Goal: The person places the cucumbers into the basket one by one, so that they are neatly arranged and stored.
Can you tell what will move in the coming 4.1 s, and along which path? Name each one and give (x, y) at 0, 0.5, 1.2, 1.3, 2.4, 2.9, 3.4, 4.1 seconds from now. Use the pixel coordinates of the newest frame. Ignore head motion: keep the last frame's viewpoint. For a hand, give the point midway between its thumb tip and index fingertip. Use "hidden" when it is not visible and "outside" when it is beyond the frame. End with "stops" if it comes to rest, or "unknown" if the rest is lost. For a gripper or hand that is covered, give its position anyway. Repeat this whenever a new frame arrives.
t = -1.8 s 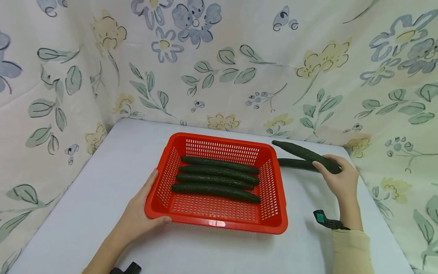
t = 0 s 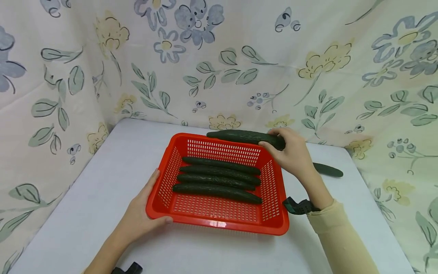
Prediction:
dark green cucumber: (246, 137) (228, 137) (210, 146) (210, 147) (206, 180) (211, 189) (214, 196) (218, 201)
right hand: (265, 141) (246, 139) (226, 145) (225, 147) (214, 177) (221, 196) (221, 201) (223, 204)

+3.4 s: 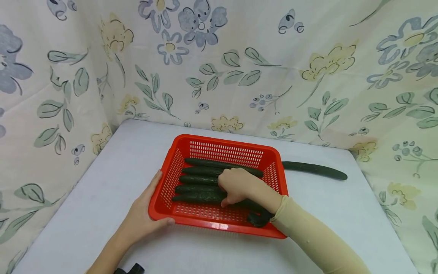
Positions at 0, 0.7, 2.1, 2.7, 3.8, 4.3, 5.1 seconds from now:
right hand: (223, 202) (225, 205) (232, 173) (265, 158) (311, 153) (316, 154) (316, 163)

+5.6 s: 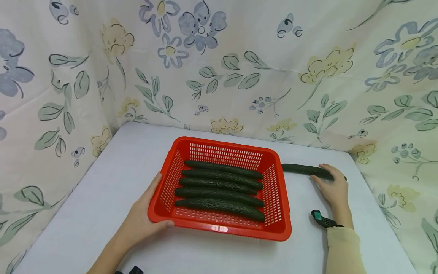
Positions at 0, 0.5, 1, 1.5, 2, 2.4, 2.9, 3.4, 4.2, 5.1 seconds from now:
long dark green cucumber: (310, 170) (310, 172) (309, 173) (309, 173) (308, 172) (309, 172) (310, 169) (312, 166) (318, 157) (304, 152)
right hand: (317, 170) (315, 172) (314, 173) (314, 173) (313, 174) (314, 173) (316, 171) (319, 168) (327, 160) (311, 153)

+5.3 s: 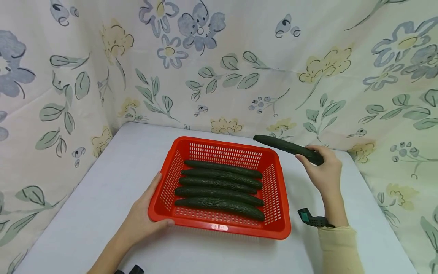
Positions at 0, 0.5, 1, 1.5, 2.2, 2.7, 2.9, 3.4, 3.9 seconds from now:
long dark green cucumber: (296, 149) (281, 150) (272, 150) (253, 146) (227, 161) (215, 179) (212, 185) (215, 204) (218, 217)
right hand: (304, 152) (286, 151) (275, 150) (256, 147) (226, 163) (214, 181) (211, 187) (217, 206) (224, 218)

